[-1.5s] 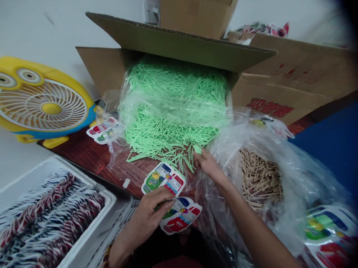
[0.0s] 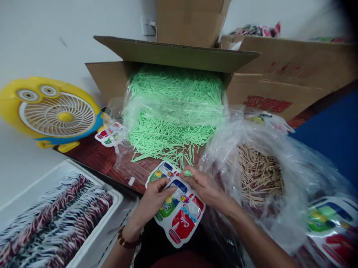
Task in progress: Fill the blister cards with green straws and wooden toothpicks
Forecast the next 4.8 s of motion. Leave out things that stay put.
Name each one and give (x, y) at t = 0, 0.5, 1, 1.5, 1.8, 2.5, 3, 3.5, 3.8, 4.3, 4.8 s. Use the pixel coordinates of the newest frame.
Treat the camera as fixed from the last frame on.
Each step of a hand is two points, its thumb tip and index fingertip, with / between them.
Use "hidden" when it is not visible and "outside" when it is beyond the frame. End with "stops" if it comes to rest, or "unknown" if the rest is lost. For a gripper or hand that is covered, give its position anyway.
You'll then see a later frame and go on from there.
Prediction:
cola and lime bottle-print blister card: (179, 211) (192, 224) (215, 241) (214, 222) (216, 213) (223, 202) (223, 204) (220, 205) (222, 205) (216, 216) (226, 218)
small bunch of green straws: (188, 174) (202, 185) (233, 195) (219, 201) (208, 199) (214, 195) (213, 192) (209, 192) (211, 193) hidden hidden
left hand: (177, 187)/(174, 192) (187, 196)/(178, 208) (203, 205)/(194, 218) (205, 199)/(204, 201) (204, 195)/(205, 196) (207, 191)/(210, 192) (219, 203)/(218, 194) (215, 200)/(213, 195) (217, 203)/(214, 195) (225, 210)/(216, 206) (232, 209)/(227, 214)
right hand: (185, 177)/(183, 180) (201, 187)/(199, 189) (240, 185)/(237, 184) (229, 201)/(217, 181) (228, 203)/(218, 188) (239, 193)/(237, 198) (235, 191)/(232, 194) (231, 190)/(228, 193) (231, 191)/(228, 195) (225, 203)/(225, 207) (233, 204)/(233, 211)

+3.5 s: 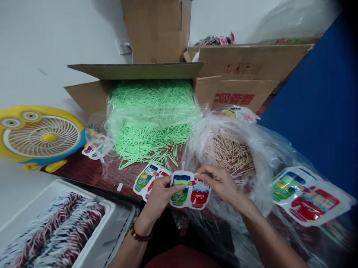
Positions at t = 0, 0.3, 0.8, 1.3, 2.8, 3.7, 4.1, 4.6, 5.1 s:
cola and lime bottle-print blister card: (190, 190) (191, 189) (187, 200) (199, 200) (195, 201) (201, 208) (203, 210) (203, 212) (213, 211)
left hand: (185, 186)/(186, 183) (185, 187)/(185, 182) (194, 193)/(189, 191) (202, 192)/(200, 198) (199, 192)/(196, 196) (205, 198)/(201, 202) (207, 200)/(203, 203) (207, 200)/(204, 202) (218, 202)/(211, 206)
right hand: (197, 175)/(197, 179) (197, 176)/(197, 180) (194, 187)/(195, 191) (203, 187)/(206, 194) (243, 154)/(238, 155) (235, 171)/(231, 169) (234, 171)/(230, 171) (239, 162)/(237, 163) (234, 163)/(235, 162)

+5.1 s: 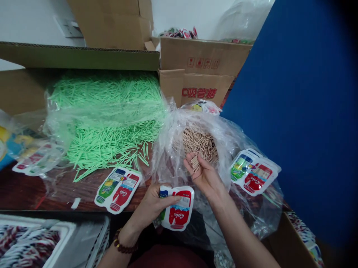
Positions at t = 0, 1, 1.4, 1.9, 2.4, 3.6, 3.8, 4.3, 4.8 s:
cola and lime bottle-print blister card: (176, 207) (179, 206) (179, 208) (179, 208) (168, 208) (170, 208) (169, 201) (166, 190) (171, 181)
small bunch of wooden toothpicks: (195, 163) (187, 170) (185, 171) (185, 172) (189, 169) (186, 173) (177, 175) (170, 186) (179, 176)
left hand: (181, 197)/(175, 202) (182, 204)/(181, 211) (182, 205)/(179, 212) (181, 205)/(179, 213) (171, 197)/(166, 204) (172, 197)/(174, 184) (171, 191)/(170, 187) (166, 180)/(161, 185) (168, 174)/(158, 175)
right hand: (198, 155)/(198, 154) (189, 163)/(188, 160) (187, 163)/(186, 160) (186, 163)/(186, 161) (189, 162)/(188, 160) (179, 177)/(177, 176) (176, 178)/(173, 167) (178, 183)/(174, 172) (177, 182)/(175, 172)

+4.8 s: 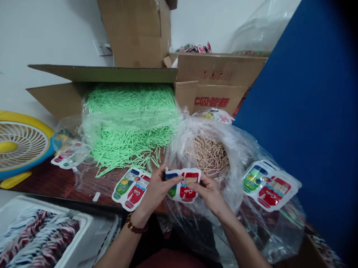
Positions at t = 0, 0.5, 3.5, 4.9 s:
cola and lime bottle-print blister card: (182, 185) (189, 186) (264, 189) (264, 189)
small bunch of wooden toothpicks: (191, 180) (203, 182) hidden hidden
left hand: (181, 177)/(171, 177) (191, 180)/(184, 178) unknown
right hand: (189, 185)/(187, 177) (197, 187)/(196, 179) unknown

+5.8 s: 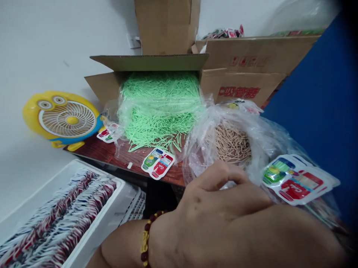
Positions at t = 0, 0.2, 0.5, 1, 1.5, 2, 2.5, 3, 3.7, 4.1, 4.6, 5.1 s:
small bunch of green straws: hidden hidden hidden hidden hidden hidden hidden hidden hidden (173, 138) (180, 138) (179, 138)

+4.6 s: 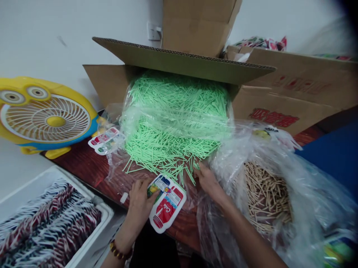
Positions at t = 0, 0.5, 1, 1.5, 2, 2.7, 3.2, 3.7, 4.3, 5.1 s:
cola and lime bottle-print blister card: (163, 203) (161, 201) (154, 198) (152, 197) (148, 194) (145, 199) (177, 228) (188, 235) (191, 241) (190, 241)
small bunch of green straws: (196, 166) (196, 168) (195, 170) (194, 173) (195, 175) (198, 175) (196, 176) (194, 178) (194, 182) (193, 183)
left hand: (157, 189)/(155, 180) (155, 186)/(154, 181) (149, 182)/(147, 180) (148, 179)/(146, 184) (142, 178)/(142, 177) (140, 180)/(137, 178) (175, 200)/(169, 208) (186, 219)/(188, 224) (189, 227)/(194, 231) (187, 226)/(193, 231)
right hand: (196, 168)/(192, 169) (193, 175)/(187, 172) (193, 169)/(191, 168) (192, 173)/(189, 173) (193, 173)/(191, 172) (197, 170)/(196, 168) (194, 170)/(193, 169) (193, 171)/(194, 171) stops

